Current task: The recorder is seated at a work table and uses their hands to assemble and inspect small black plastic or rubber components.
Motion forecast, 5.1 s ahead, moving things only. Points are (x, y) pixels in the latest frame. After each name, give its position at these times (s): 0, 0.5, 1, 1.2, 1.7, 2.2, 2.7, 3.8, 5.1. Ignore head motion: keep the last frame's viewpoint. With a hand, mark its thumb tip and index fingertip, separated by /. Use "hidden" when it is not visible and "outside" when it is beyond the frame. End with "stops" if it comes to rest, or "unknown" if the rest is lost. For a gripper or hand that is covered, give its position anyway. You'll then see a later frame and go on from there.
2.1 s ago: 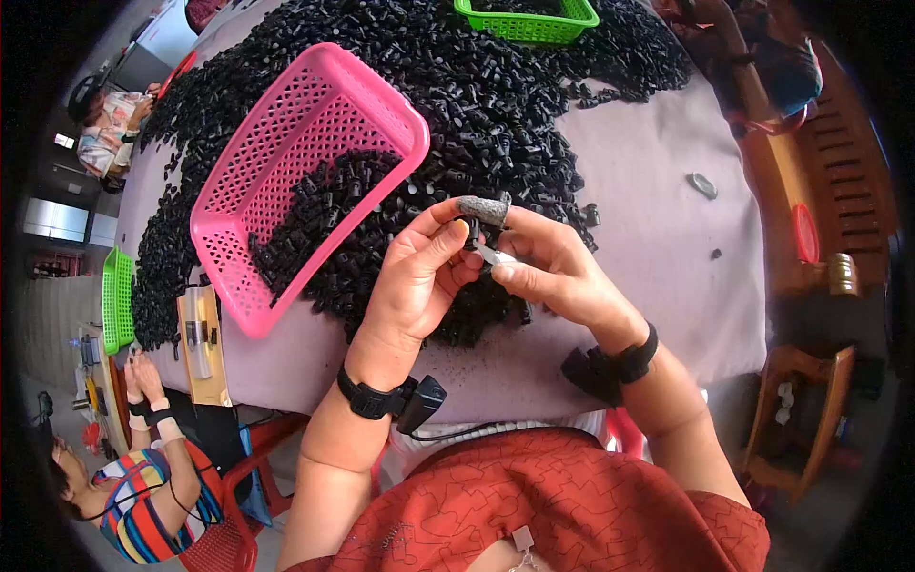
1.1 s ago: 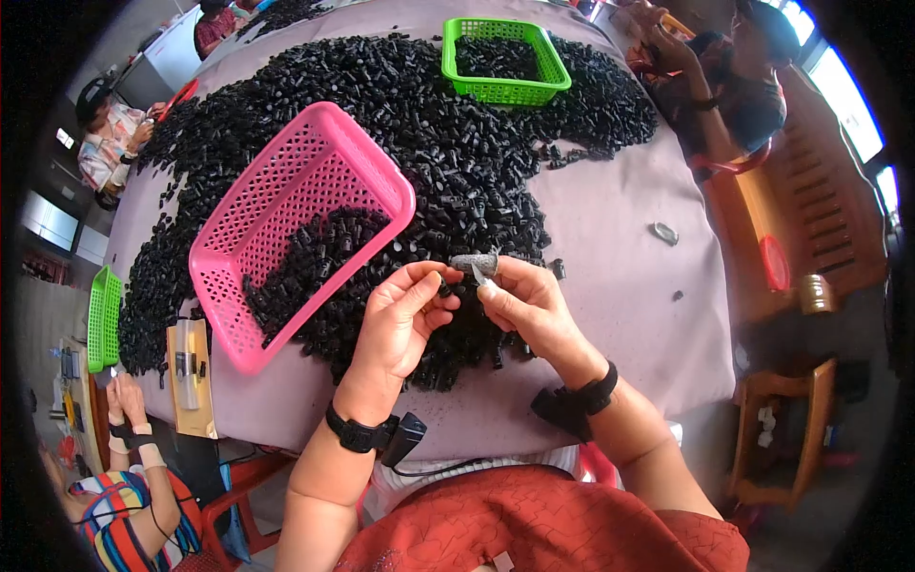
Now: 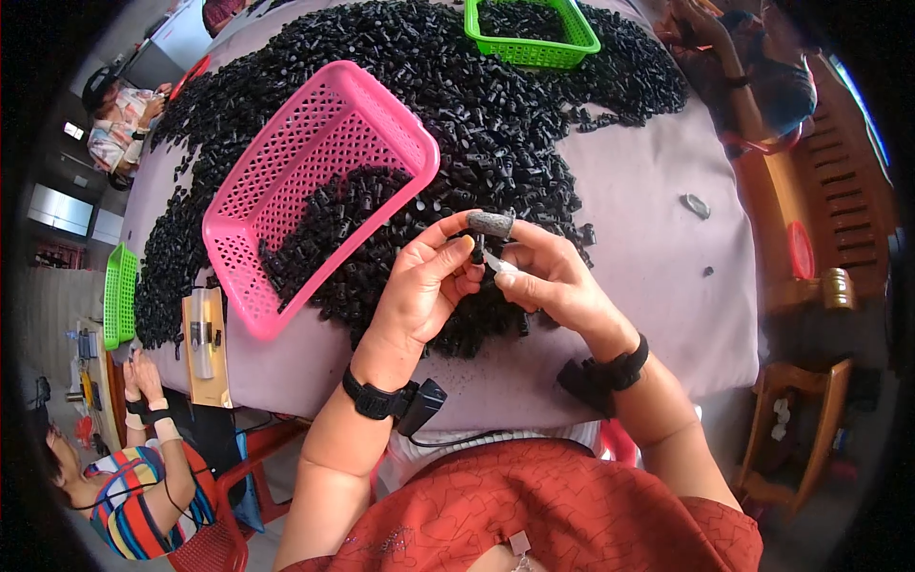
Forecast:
right hand: (499, 276)/(482, 221) (494, 278)/(476, 236) (495, 269)/(473, 243) (499, 264)/(478, 243) (495, 284)/(474, 237) (495, 277)/(475, 233) (494, 283)/(472, 237) (499, 274)/(478, 244) (499, 273)/(478, 235)

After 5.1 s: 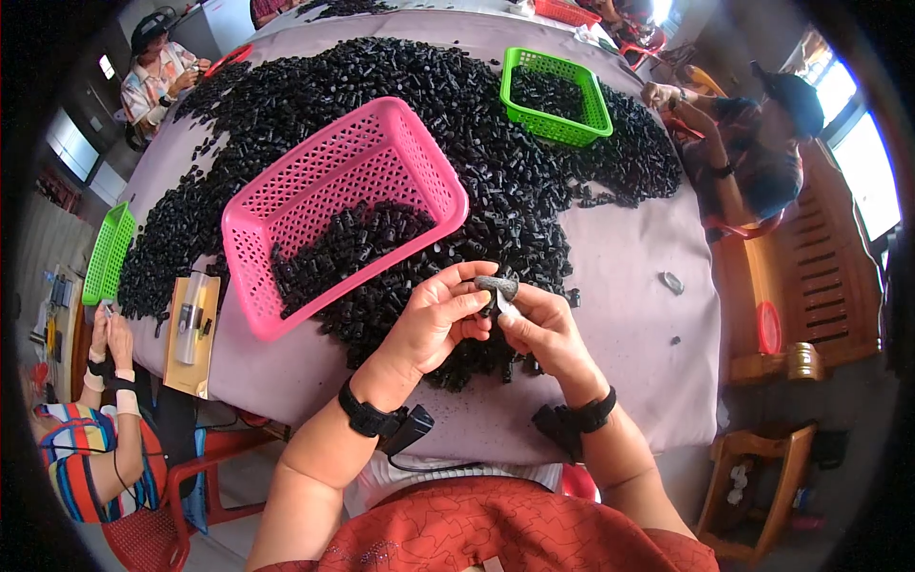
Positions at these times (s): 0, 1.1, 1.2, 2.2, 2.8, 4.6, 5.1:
left hand: (481, 292)/(493, 267) (470, 322)/(477, 298) (472, 321)/(479, 298) (474, 283)/(482, 266) stops
right hand: (498, 317)/(484, 283) (512, 294)/(497, 276) (511, 294)/(497, 276) (495, 328)/(483, 277) (496, 326)/(479, 284) (495, 320)/(477, 286) (497, 329)/(477, 287)

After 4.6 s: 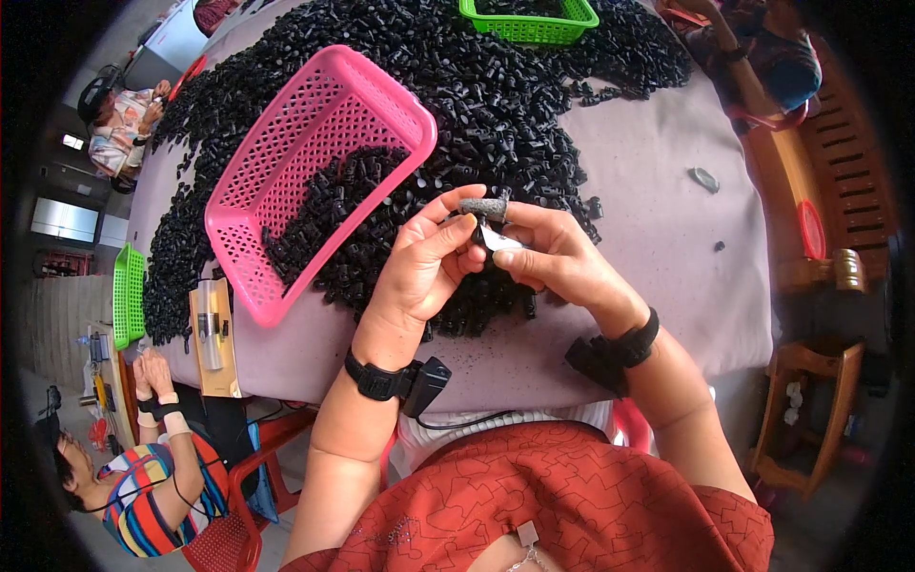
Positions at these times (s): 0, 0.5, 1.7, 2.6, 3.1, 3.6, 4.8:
small metal trimming knife: (502, 243) (503, 247) (512, 233) (516, 219) (515, 222) (515, 219) (529, 212)
small black rubber part: (478, 232) (477, 230) (454, 209) hidden hidden hidden hidden
small black rubber part: hidden hidden hidden hidden hidden (465, 200) (499, 227)
left hand: (468, 214)/(478, 189) (467, 213)/(478, 186) (441, 205)/(437, 175) (457, 234)/(455, 210) (465, 236)/(466, 218) (454, 202)/(462, 188) (494, 232)/(497, 223)
right hand: (498, 250)/(474, 214) (501, 260)/(473, 216) (505, 242)/(478, 201) (509, 224)/(488, 207) (508, 227)/(487, 210) (507, 221)/(492, 218) (510, 226)/(503, 199)

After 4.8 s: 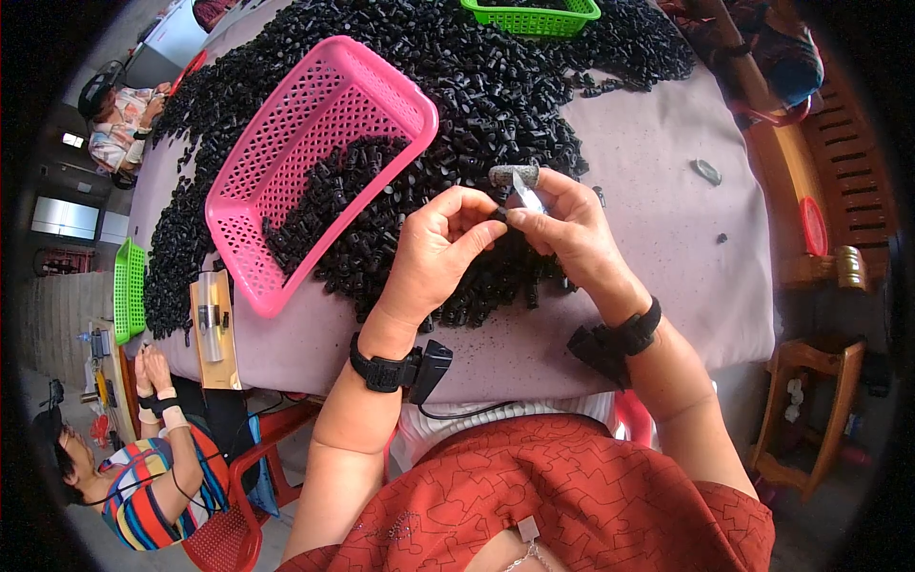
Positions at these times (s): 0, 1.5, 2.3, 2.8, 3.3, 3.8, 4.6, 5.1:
small metal trimming knife: (529, 200) (511, 221) (507, 235) (508, 236) (512, 223) (509, 235) (513, 225) (527, 198)
small black rubber part: (499, 216) (486, 221) (486, 222) (483, 220) (490, 220) (486, 222) (489, 224) (351, 172)
left hand: (495, 221)/(497, 212) (475, 206)/(482, 187) (474, 206)/(480, 184) (469, 205)/(480, 182) (474, 212)/(489, 185) (473, 208)/(485, 181) (477, 211)/(496, 185) (355, 172)/(351, 158)
right hand: (510, 214)/(503, 188) (503, 236)/(480, 205) (504, 245)/(476, 200) (505, 246)/(476, 197) (507, 232)/(480, 202) (503, 246)/(475, 200) (510, 229)/(479, 209) (518, 201)/(494, 176)

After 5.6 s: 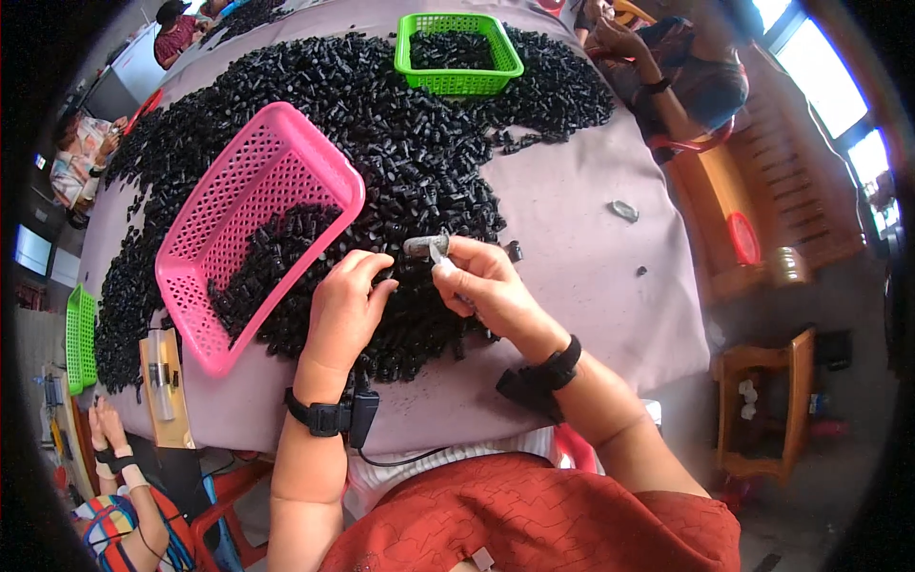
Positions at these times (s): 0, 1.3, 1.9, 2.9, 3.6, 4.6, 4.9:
small metal trimming knife: (440, 260) (435, 268) (438, 263) (424, 294) (427, 293) (427, 294) (431, 283)
small black rubber part: hidden (387, 249) (389, 254) (402, 279) (411, 276) (411, 281) (417, 282)
left hand: (392, 284)/(387, 261) (383, 252)/(393, 237) (373, 251)/(384, 228) (391, 266)/(402, 243) (398, 265)/(406, 239) (398, 267)/(415, 242) (402, 271)/(418, 244)
right hand: (435, 267)/(416, 254) (427, 273)/(419, 276) (431, 267)/(413, 248) (422, 306)/(400, 260) (422, 303)/(401, 256) (424, 303)/(400, 263) (427, 290)/(403, 260)

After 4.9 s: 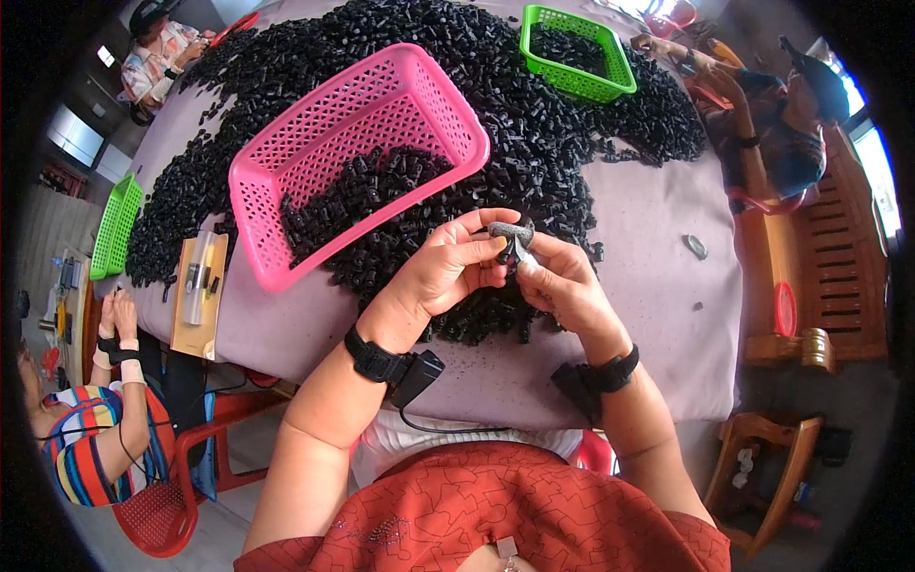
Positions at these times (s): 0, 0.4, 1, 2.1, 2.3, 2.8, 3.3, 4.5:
small metal trimming knife: (525, 257) (518, 266) (519, 266) (534, 252) (538, 245) (535, 246) (533, 245) (524, 251)
small black rubber part: (508, 253) (502, 249) (504, 251) (509, 248) (443, 183) hidden hidden hidden
left hand: (499, 238)/(516, 218) (499, 234)/(513, 212) (501, 233)/(512, 210) (498, 233)/(507, 207) (441, 189)/(440, 170) (468, 211)/(473, 192) (459, 232)/(464, 199) (490, 228)/(501, 212)
right hand: (521, 262)/(500, 229) (515, 273)/(497, 228) (515, 274)/(498, 226) (527, 254)/(508, 223) (535, 246)/(516, 216) (532, 247)/(512, 221) (527, 250)/(509, 225) (519, 260)/(505, 228)

